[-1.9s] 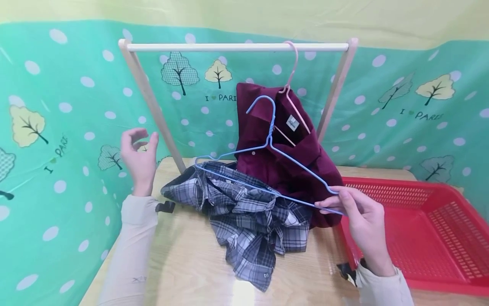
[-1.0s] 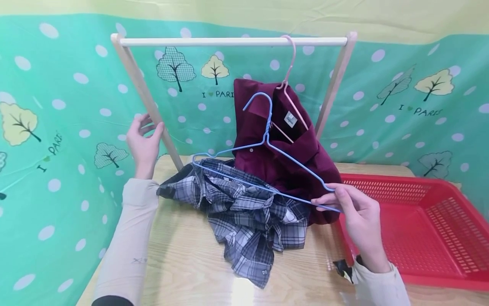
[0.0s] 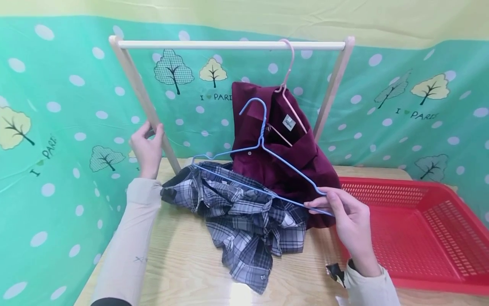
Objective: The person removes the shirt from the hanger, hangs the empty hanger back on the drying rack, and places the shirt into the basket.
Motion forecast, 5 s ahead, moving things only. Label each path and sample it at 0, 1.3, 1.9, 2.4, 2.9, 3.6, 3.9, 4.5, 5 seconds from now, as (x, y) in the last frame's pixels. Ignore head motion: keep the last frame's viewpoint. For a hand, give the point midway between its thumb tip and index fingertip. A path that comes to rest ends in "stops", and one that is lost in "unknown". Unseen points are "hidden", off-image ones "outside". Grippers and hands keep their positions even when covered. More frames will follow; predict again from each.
blue wire hanger: (261, 168) (251, 150) (243, 130) (238, 107) (230, 103) (220, 107) (214, 114) stops
right hand: (323, 194) (310, 179) (304, 165) (299, 149) (285, 139) (272, 140) (266, 143) (256, 150) (245, 163)

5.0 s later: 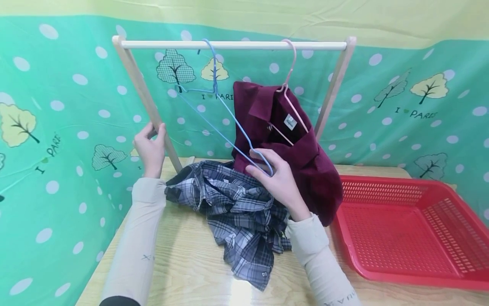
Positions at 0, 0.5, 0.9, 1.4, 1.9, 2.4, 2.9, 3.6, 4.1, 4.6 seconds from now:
right hand: (246, 161) (233, 184) (222, 202) (216, 218) (215, 223) (215, 230) (214, 229) (213, 224) (212, 220) (207, 212)

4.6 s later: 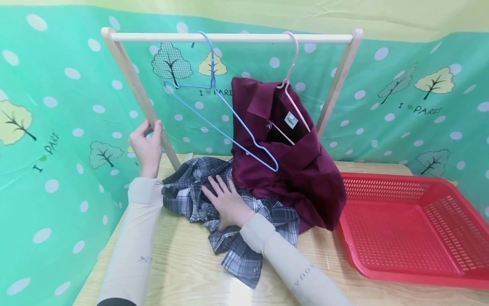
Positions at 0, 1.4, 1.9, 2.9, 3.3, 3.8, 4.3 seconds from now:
gray plaid shirt: (234, 213) (231, 217) (232, 215) (234, 215) (238, 217) (244, 217) (253, 219)
right hand: (205, 211) (204, 220) (200, 214) (201, 206) (210, 206) (223, 208) (243, 210)

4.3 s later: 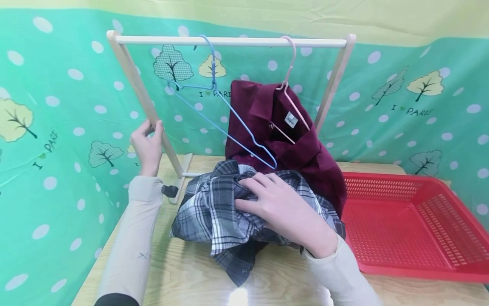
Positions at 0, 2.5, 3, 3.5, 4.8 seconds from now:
gray plaid shirt: (253, 212) hidden hidden hidden (333, 226)

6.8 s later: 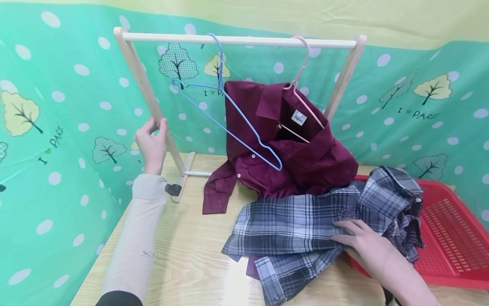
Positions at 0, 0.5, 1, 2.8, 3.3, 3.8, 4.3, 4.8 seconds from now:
gray plaid shirt: (336, 228) (340, 230) (350, 230) hidden hidden (404, 228) (400, 230) (406, 230)
right hand: (336, 245) (357, 230) (406, 205) unknown

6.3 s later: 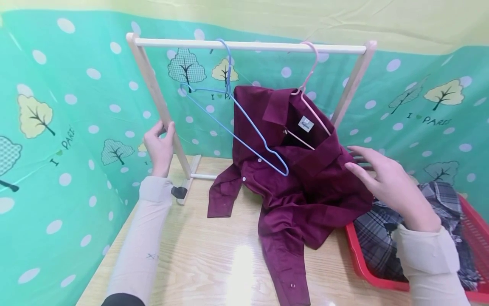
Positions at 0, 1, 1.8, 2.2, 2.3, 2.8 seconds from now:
right hand: (347, 158) (335, 157) (335, 155) (334, 157) (335, 156) (342, 150)

